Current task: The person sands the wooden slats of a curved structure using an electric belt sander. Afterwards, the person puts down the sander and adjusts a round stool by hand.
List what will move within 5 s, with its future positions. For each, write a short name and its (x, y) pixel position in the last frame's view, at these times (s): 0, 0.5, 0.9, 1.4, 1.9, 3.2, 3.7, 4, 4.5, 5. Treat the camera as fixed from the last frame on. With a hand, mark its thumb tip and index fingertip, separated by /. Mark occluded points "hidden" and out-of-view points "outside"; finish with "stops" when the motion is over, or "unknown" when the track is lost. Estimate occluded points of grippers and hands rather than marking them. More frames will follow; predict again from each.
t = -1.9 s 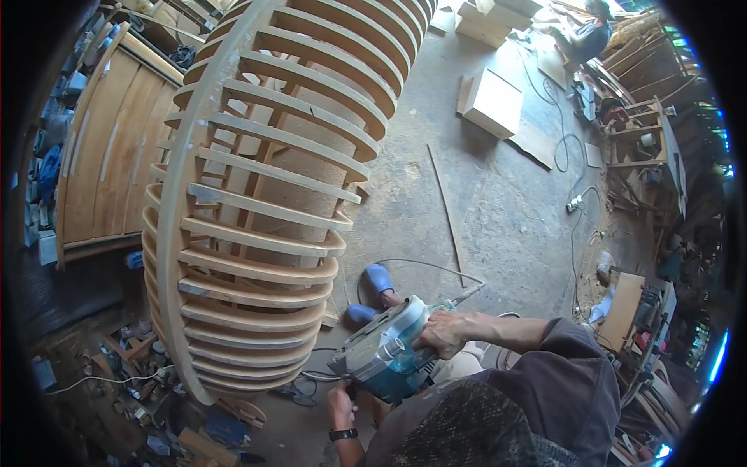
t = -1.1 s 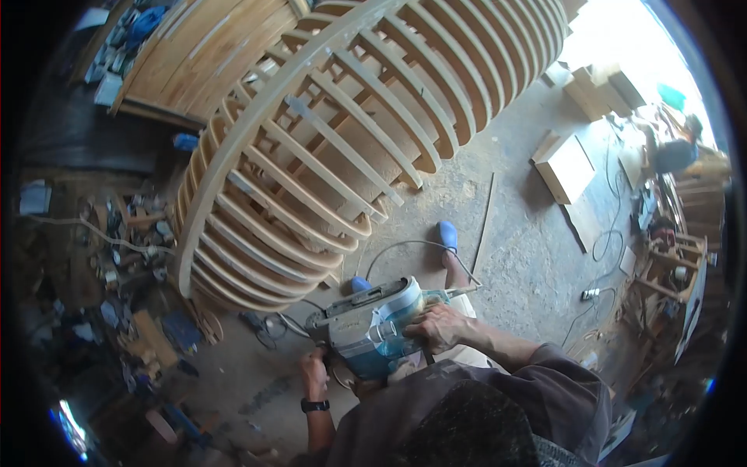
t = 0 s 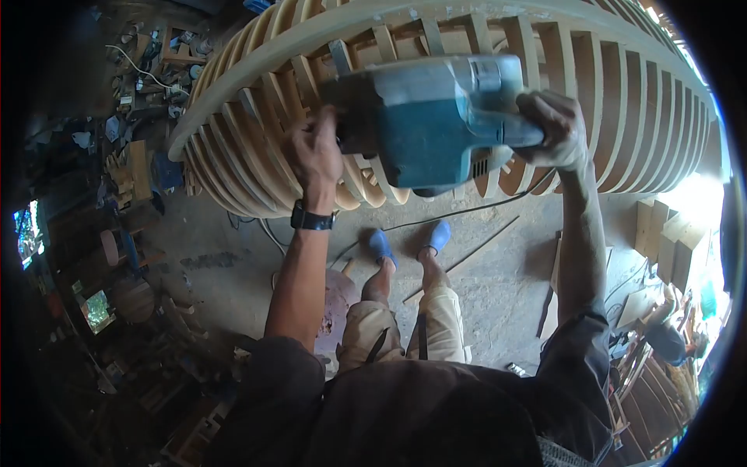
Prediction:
teal and grey electric belt sander: (426, 119) (429, 143) (443, 208) (447, 230) (445, 233) (433, 291) (360, 322) (364, 320) (390, 284) (344, 282)
left hand: (328, 110)/(331, 109) (342, 148)/(345, 151) (380, 223)/(383, 228) (401, 238)/(402, 241) (399, 234)/(402, 234) (401, 306)/(401, 307) (332, 323)/(334, 322) (333, 321)/(335, 319) (355, 290)/(358, 293) (313, 286)/(313, 285)
right hand: (519, 127)/(527, 110) (514, 147)/(517, 125) (514, 231)/(511, 214) (499, 238)/(512, 225) (509, 232)/(507, 217) (476, 279)/(474, 279) (405, 320)/(403, 319) (409, 319)/(410, 311) (439, 278)/(435, 277) (391, 280)/(385, 280)

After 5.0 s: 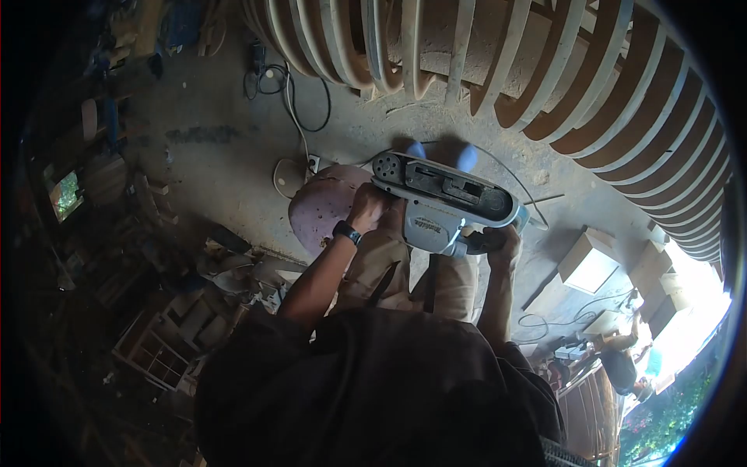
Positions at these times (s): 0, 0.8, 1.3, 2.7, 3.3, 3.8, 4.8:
teal and grey electric belt sander: (444, 204) (419, 135) (430, 132) (429, 125) (434, 133) stops
left hand: (392, 196)/(389, 194) (383, 129)/(382, 131) (390, 132)/(390, 134) (393, 124)/(392, 124) (376, 123)/(387, 123) (381, 123)/(385, 124) (354, 107)/(365, 113)
right hand: (508, 224)/(498, 220) (478, 157)/(475, 153) (487, 152)/(488, 149) (502, 139)/(496, 138) (513, 163)/(505, 156) (501, 147)/(494, 145) (522, 173)/(522, 157)

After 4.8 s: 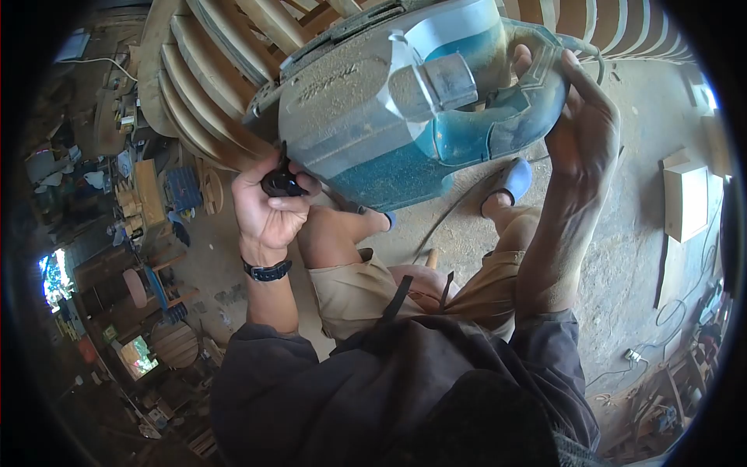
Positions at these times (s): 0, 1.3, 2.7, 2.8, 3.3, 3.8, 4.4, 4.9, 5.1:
teal and grey electric belt sander: (385, 105) (425, 145) (421, 153) (424, 156) (432, 153) (435, 155) (427, 163) (423, 164) (406, 165)
left hand: (274, 151)/(287, 148) (374, 175)/(380, 170) (385, 179)/(385, 175) (385, 178)/(384, 175) (386, 170)/(389, 163) (391, 172)/(393, 166) (382, 179)/(381, 170) (376, 183)/(379, 179) (359, 181)/(363, 179)
right hand: (568, 63)/(547, 54) (529, 100)/(517, 101) (494, 117)/(494, 119) (490, 116)/(491, 117) (496, 106)/(491, 103) (499, 95)/(496, 98) (490, 119)/(486, 112) (494, 135)/(486, 124) (481, 132)/(472, 120)

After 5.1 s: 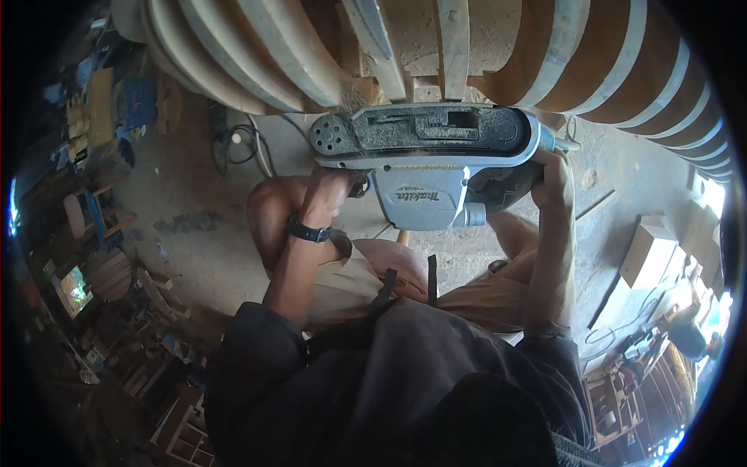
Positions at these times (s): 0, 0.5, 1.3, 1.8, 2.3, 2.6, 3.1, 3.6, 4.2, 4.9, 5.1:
teal and grey electric belt sander: (427, 161) (396, 157) (380, 160) (374, 159) (373, 161) (380, 158) (372, 161) (367, 164) (370, 151) (352, 168) (363, 161)
left hand: (357, 158)/(363, 156) (339, 162)/(342, 157) (322, 159)/(326, 155) (318, 160)/(320, 150) (317, 159)/(319, 158) (325, 157)/(323, 146) (313, 161)/(316, 157) (308, 158)/(313, 153) (317, 153)/(316, 137) (275, 164)/(280, 158) (306, 160)/(307, 150)
right hand: (529, 163)/(527, 147) (497, 152)/(492, 146) (469, 155)/(465, 149) (469, 159)/(468, 147) (471, 152)/(468, 146) (474, 144)/(472, 140) (479, 150)/(474, 146) (463, 164)/(460, 148) (465, 145)/(461, 136) (461, 163)/(460, 154) (465, 150)/(460, 142)

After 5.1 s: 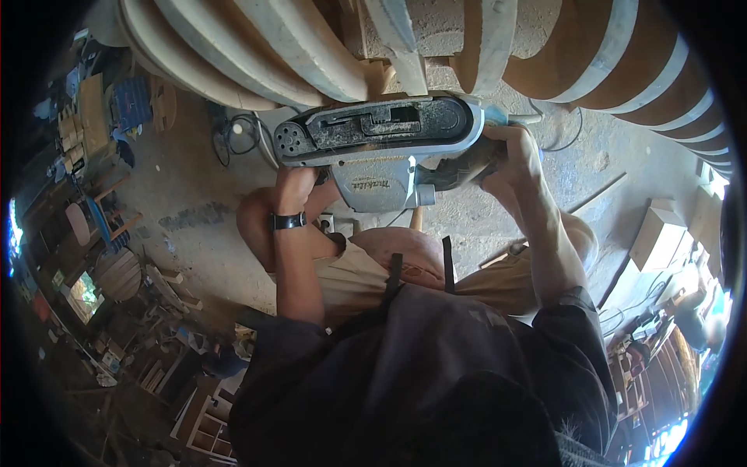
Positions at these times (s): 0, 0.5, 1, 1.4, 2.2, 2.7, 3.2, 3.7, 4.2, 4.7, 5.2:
teal and grey electric belt sander: (381, 148) (385, 142) (383, 150) (385, 142) (403, 141) (440, 256) (431, 262) (445, 242) (469, 189) (461, 188) (455, 173)
left hand: (319, 149)/(318, 138) (327, 144)/(323, 132) (318, 146)/(319, 134) (318, 144)/(318, 134) (345, 145)/(348, 140) (395, 242)/(405, 234) (391, 241)/(400, 235) (402, 224)/(411, 217) (422, 183)/(427, 180) (413, 203)/(410, 206) (406, 187)/(403, 182)
right hand: (487, 136)/(482, 127) (485, 131)/(475, 122) (500, 156)/(499, 141) (482, 141)/(476, 129) (493, 162)/(492, 151) (511, 344)/(513, 328) (455, 370)/(456, 360) (464, 349)/(481, 337) (514, 248)/(513, 247) (520, 201)/(516, 200) (509, 179)/(507, 177)

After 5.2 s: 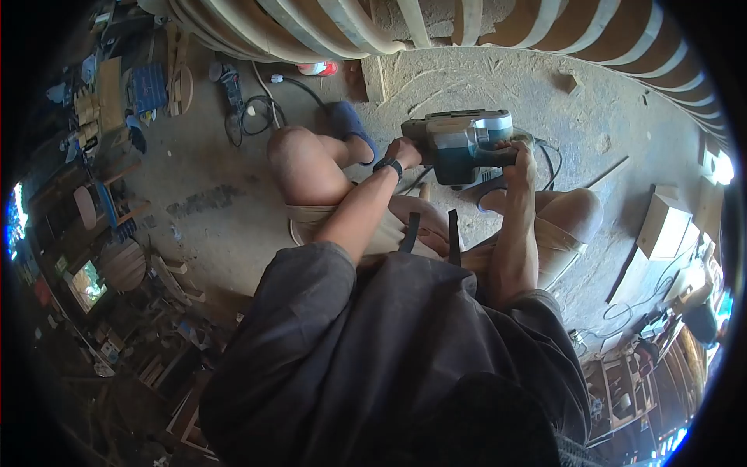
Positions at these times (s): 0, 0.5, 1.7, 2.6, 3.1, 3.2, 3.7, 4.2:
teal and grey electric belt sander: (462, 142) (461, 137) (420, 93) stops
round stool with worn pink cushion: (420, 225) (420, 225) (420, 225) (420, 225) (406, 269) (403, 269) (378, 259) (429, 277)
left hand: (415, 152)/(413, 149) (415, 139)/(407, 135) (381, 81)/(368, 81) (392, 96)/(392, 99) (405, 139)/(398, 140) (443, 150)/(434, 150) (444, 236)/(436, 214) (484, 241)/(470, 229)
right hand: (513, 141)/(511, 141) (506, 131)/(502, 130) (457, 77)/(454, 75) (526, 233)/(521, 237) (451, 308)/(450, 323) (436, 320)/(430, 334) (367, 326)/(360, 310) (434, 348)/(424, 337)

